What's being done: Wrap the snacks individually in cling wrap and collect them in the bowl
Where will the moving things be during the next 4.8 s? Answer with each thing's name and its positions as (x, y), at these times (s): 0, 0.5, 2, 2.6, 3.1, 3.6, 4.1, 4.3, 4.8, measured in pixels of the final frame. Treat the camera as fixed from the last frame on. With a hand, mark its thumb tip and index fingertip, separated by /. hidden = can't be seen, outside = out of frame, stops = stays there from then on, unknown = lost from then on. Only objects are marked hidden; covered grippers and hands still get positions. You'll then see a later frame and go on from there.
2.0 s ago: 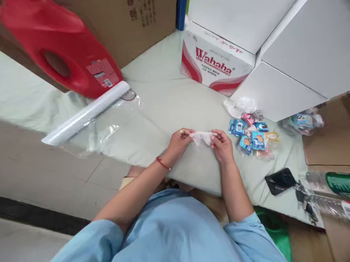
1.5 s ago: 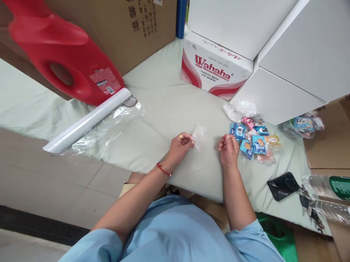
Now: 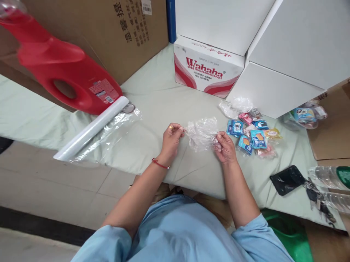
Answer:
clear cling wrap sheet: (202, 135) (190, 137) (175, 146) (184, 156) (188, 150) (190, 143) (178, 147) stops
pink plastic bowl: hidden hidden (156, 68) (156, 68) (156, 68) (156, 68) (156, 68) (156, 68) (150, 89)
bunch of yellow and red snacks: hidden hidden (156, 66) (156, 66) (156, 66) (156, 66) (156, 66) (156, 66) (151, 89)
left hand: (183, 128)/(180, 129) (157, 131)/(153, 132) (146, 129)/(146, 134) (184, 136)/(184, 138) (156, 123)/(155, 119) (179, 140)/(180, 129) (173, 139)/(176, 129) stops
right hand: (217, 135)/(218, 136) (226, 134)/(227, 135) (197, 165)/(192, 158) (207, 140)/(207, 139) (218, 136)/(220, 137) (212, 138)/(211, 130) (181, 107)/(181, 104) (162, 82)/(163, 74) (155, 101)/(157, 103)

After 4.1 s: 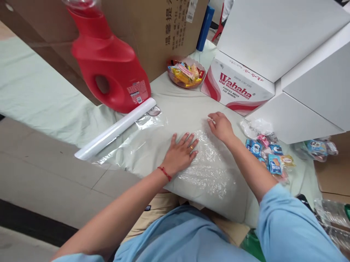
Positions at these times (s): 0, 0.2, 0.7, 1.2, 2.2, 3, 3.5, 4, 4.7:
pink plastic bowl: (186, 74) (186, 74) (181, 97) (227, 108) (325, 173) (244, 167) (229, 168) stops
bunch of yellow and red snacks: (186, 73) (186, 73) (181, 96) (224, 111) (221, 115) stops
light blue biscuit packet: (262, 166) (262, 166) (262, 166) (262, 166) (262, 166) (262, 166) (262, 166) (263, 165) (222, 154)
left hand: (197, 151)/(199, 141) (196, 151)/(199, 141) (196, 151)/(199, 141) (196, 151)/(200, 141) (196, 150)/(198, 139) (181, 150)/(181, 139) (164, 149)/(165, 135) (184, 155)/(213, 141) (218, 170)/(229, 165)
right hand: (208, 119)/(207, 116) (192, 91)/(193, 83) (187, 111)/(186, 111) (240, 113)/(242, 121) (328, 197)/(326, 196) (257, 201)/(251, 196) (253, 199)/(255, 188) (264, 172)/(262, 164) (219, 159)/(213, 156)

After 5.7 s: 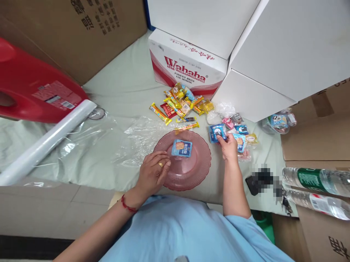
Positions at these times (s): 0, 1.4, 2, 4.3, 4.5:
dark blue cookie packet: (218, 133) (181, 168) (175, 165) stops
light blue biscuit packet: (240, 143) (238, 143) (240, 146) (193, 158) (193, 158)
dark blue cookie packet: (241, 130) (241, 130) (241, 130) (257, 125) (214, 135)
left hand: (168, 163)/(173, 163) (175, 167)/(183, 161) (181, 165)/(185, 162) (174, 153)/(178, 143) (160, 142)/(156, 130)
right hand: (218, 134)/(222, 137) (240, 143)/(242, 143) (243, 148)/(241, 143) (257, 123)/(259, 119) (220, 135)/(216, 128)

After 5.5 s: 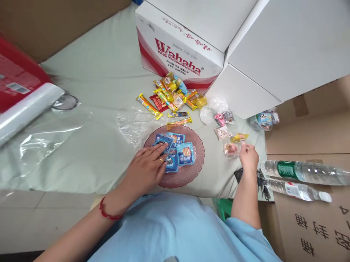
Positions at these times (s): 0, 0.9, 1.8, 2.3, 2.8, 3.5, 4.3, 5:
clear packet with orange pastry: (231, 149) (220, 145) (170, 171) stops
white and pink snack packet: (223, 132) (223, 132) (223, 132) (217, 135) (215, 141) (185, 142) stops
yellow cake packet: (240, 138) (240, 138) (240, 138) (240, 138) (240, 138) (240, 138) (235, 133) (184, 173)
left hand: (166, 161)/(170, 157) (163, 160)/(172, 143) (163, 161)/(175, 151) stops
right hand: (242, 143)/(242, 145) (222, 150)/(227, 137) (197, 147)/(195, 142) (221, 137)/(221, 138) (219, 145)/(220, 142) (193, 142)/(193, 137) (235, 133)/(236, 129) (182, 160)/(182, 161)

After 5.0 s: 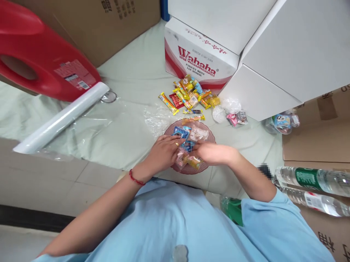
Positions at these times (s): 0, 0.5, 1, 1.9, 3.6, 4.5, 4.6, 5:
yellow cake packet: (194, 162) (194, 163) (199, 156) stops
dark gray snack packet: (242, 117) (242, 117) (241, 118) (189, 139) (194, 142) stops
pink snack packet: (232, 119) (232, 119) (232, 119) (232, 119) hidden (177, 139) (176, 140) (248, 114)
left hand: (177, 149)/(186, 142) (181, 152)/(185, 153) (179, 152)/(185, 152) (179, 151)/(185, 151) (181, 148)/(186, 138) (163, 133)/(167, 129) (167, 135)/(169, 129) (163, 134)/(166, 126)
right hand: (193, 151)/(192, 152) (193, 162)/(187, 164) (242, 113)/(244, 118) (195, 135)/(188, 129) unknown

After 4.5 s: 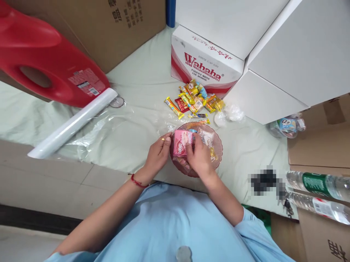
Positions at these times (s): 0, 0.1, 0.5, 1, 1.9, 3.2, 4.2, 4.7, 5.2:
clear cling wrap sheet: (167, 128) (167, 128) (167, 128) (167, 128) (167, 128) (161, 139) (177, 142) (170, 145) (170, 148)
pink plastic bowl: (196, 149) (196, 149) (196, 149) (200, 151) (255, 131) stops
pink snack packet: (182, 143) (181, 144) (253, 118) stops
left hand: (170, 138)/(174, 133) (174, 139)/(175, 133) (171, 138)/(173, 131) (160, 142)/(162, 135) (160, 142)/(162, 136) (137, 135)/(144, 136) (153, 133)/(151, 131) (150, 129)/(147, 131) (163, 141)/(167, 134)
right hand: (188, 143)/(191, 132) (186, 144)/(188, 135) (213, 141)/(215, 131) (221, 159)/(218, 157) (259, 145)/(255, 150) (157, 158)/(153, 156) (148, 175)/(138, 166) (149, 179)/(139, 171) (145, 193)/(136, 192)

